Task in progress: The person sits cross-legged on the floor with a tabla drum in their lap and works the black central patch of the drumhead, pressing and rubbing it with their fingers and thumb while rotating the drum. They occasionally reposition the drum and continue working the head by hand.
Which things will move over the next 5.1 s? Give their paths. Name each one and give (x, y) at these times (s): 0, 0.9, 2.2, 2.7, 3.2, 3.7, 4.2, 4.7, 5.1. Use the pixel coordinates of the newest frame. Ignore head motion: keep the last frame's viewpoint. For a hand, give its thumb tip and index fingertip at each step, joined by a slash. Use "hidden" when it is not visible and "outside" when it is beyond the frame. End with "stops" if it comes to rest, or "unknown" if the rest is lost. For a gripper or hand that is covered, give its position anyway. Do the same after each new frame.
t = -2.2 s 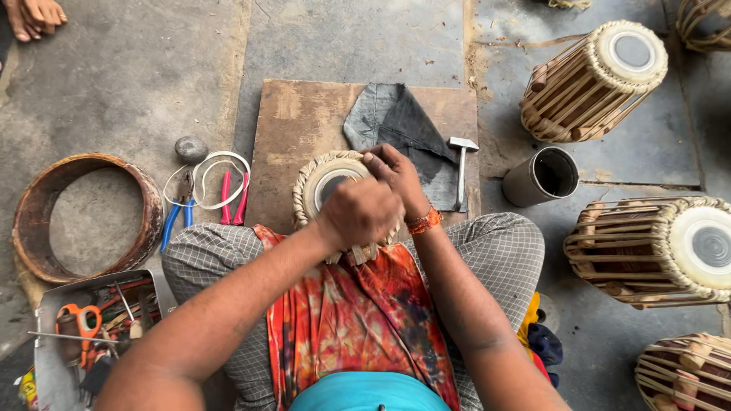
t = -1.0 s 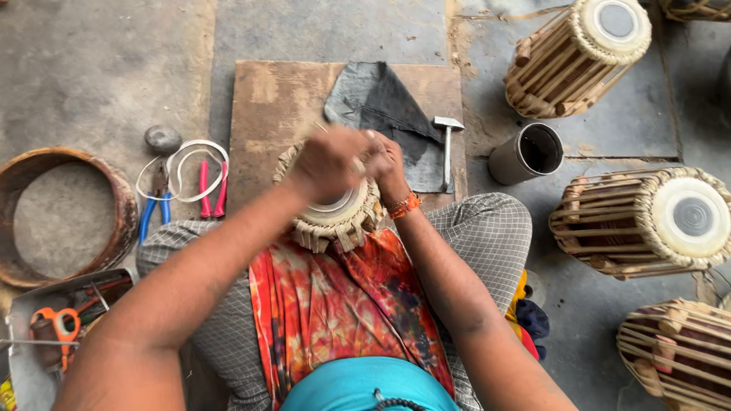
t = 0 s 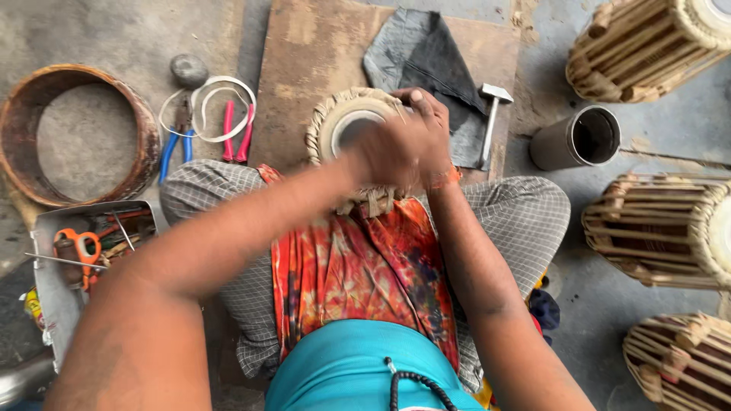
small tabla drum with black patch: (361, 139) (362, 145) (361, 143) (364, 152) (360, 142) (367, 151) (360, 146) (367, 158) (362, 141)
left hand: (428, 133)/(429, 124) (428, 129)/(430, 122) (406, 155)/(409, 151) (393, 117)/(388, 117) (416, 169)/(409, 157) (397, 120)/(388, 112) (410, 149)/(410, 140) (417, 135)/(407, 130) (437, 147)/(424, 134)

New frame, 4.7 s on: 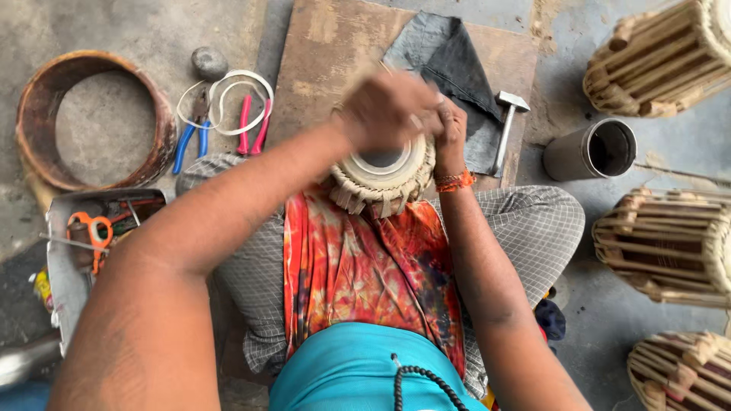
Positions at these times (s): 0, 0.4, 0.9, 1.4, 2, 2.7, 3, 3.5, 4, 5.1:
small tabla drum with black patch: (383, 155) (377, 139) (383, 157) (378, 140) (379, 147) (385, 142) (373, 152) (387, 154) (380, 161) (382, 161)
smooth black polishing stone: hidden hidden hidden hidden hidden hidden hidden (279, 108) hidden (463, 143)
left hand: (435, 135)/(425, 129) (455, 147)/(444, 134) (454, 124)/(436, 109) (449, 186)/(430, 160) (416, 133)/(429, 121) (451, 156)/(450, 134) (448, 90)/(443, 46) (399, 79)/(400, 86) (398, 88)/(410, 94) (381, 92)/(390, 104)
right hand: (437, 102)/(418, 99) (436, 107)/(421, 104) (437, 102)/(418, 106) (436, 107)/(416, 107) (436, 95)/(413, 103) (442, 98)/(418, 102) (407, 139)/(419, 107) (382, 104)/(386, 96) (353, 130)/(364, 120) (474, 137)/(476, 137)

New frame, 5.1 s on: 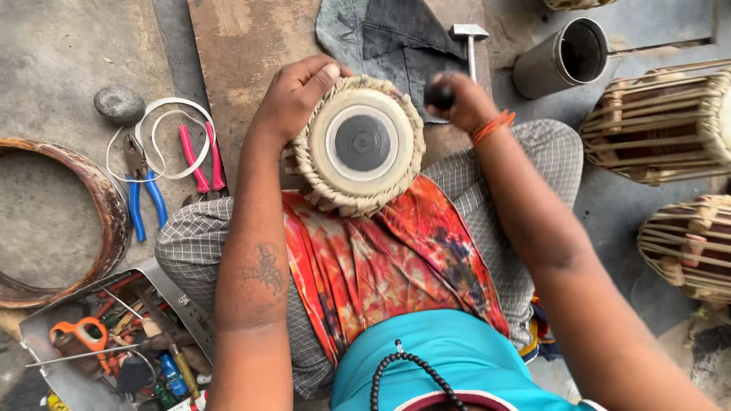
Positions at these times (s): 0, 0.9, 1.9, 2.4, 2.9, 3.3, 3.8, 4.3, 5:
small tabla drum with black patch: (360, 145) (354, 168) (365, 170) (366, 173) (368, 173) (369, 170) (368, 173) (372, 173) (367, 141)
dark grey cloth: (388, 40) (379, 36) (390, 29) (390, 29) (390, 29) (390, 29) (390, 29) (404, 47) (420, 69)
left hand: (333, 69)/(345, 78) (343, 75)/(349, 77) (348, 70)/(351, 74) (349, 73)/(352, 76) (351, 73)/(353, 75) (352, 71)/(354, 74) (353, 72)/(355, 74) (354, 71)/(355, 76) (349, 79)/(341, 83)
right hand: (438, 78)/(438, 76) (425, 22)/(431, 22) (447, 78)/(436, 53) (462, 41)/(457, 35) (420, 76)/(441, 28) (438, 47)/(443, 41) (464, 17)/(455, 24) unknown

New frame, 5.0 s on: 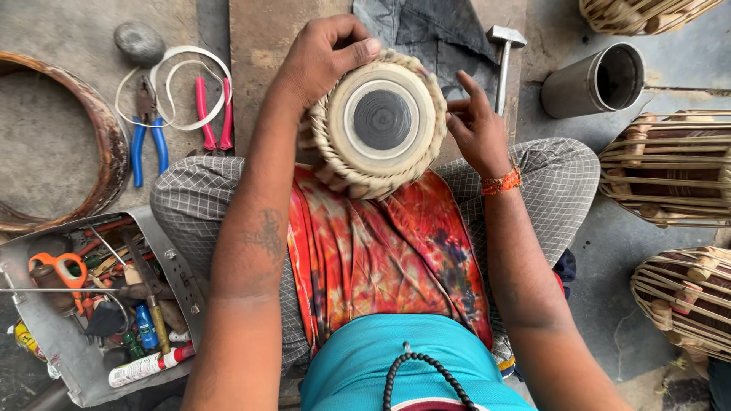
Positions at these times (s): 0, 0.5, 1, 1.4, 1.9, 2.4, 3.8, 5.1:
small tabla drum with black patch: (378, 123) (385, 135) (385, 135) (378, 134) (386, 136) (388, 134) (390, 135) (384, 116)
left hand: (372, 56)/(363, 59) outside outside/(617, 384) (392, 67)/(404, 62) (399, 61)/(402, 61) (403, 60)/(404, 58) (402, 60)/(406, 53) (400, 40)/(389, 33)
right hand: (450, 116)/(462, 72) (465, 96)/(474, 76) (458, 101)/(456, 104) (468, 96)/(478, 67) (392, 186)/(392, 128) (399, 184)/(395, 131) (392, 180)/(388, 129) (444, 92)/(472, 35)

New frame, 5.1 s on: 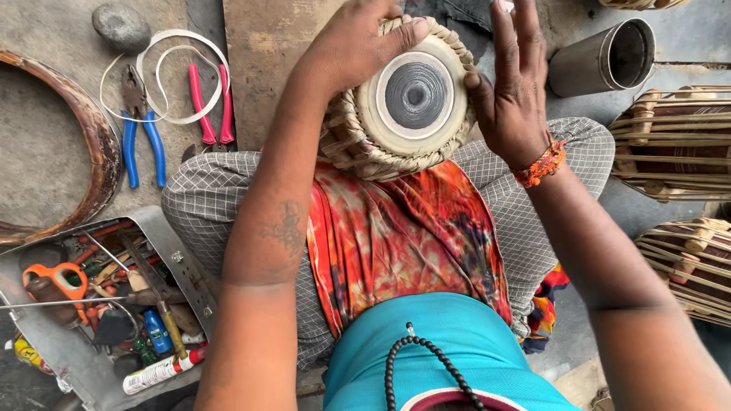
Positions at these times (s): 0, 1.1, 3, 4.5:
left hand: (426, 19)/(411, 11) (416, 21)/(423, 10) (420, 28)/(409, 3) (417, 34)/(424, 24)
right hand: (470, 74)/(504, 14) (419, 148)/(420, 98) (432, 145)/(433, 100) (416, 164)/(414, 114)

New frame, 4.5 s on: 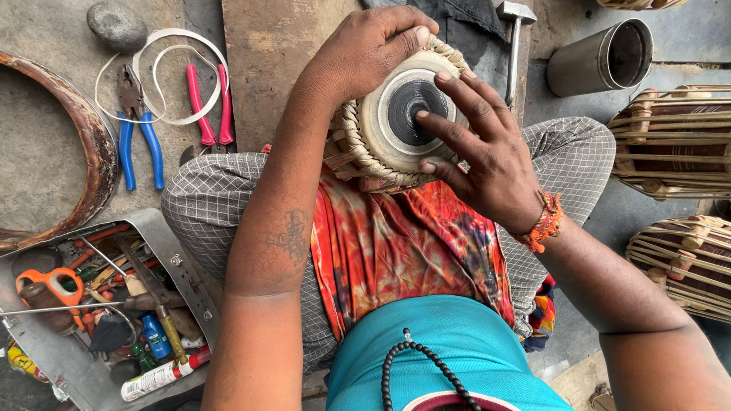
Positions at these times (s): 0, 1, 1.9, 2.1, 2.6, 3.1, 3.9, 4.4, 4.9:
left hand: (421, 34)/(427, 24) (406, 36)/(398, 24) (432, 43)/(434, 34) (433, 43)/(434, 33) (431, 44)/(432, 34) (398, 33)/(381, 21) (428, 36)/(427, 30) stops
right hand: (421, 165)/(419, 115) (411, 138)/(426, 86) (427, 166)/(426, 112) (419, 177)/(416, 121) (409, 187)/(412, 130) (450, 106)/(486, 47) (428, 167)/(429, 110) (415, 168)/(415, 113) (392, 188)/(399, 135)

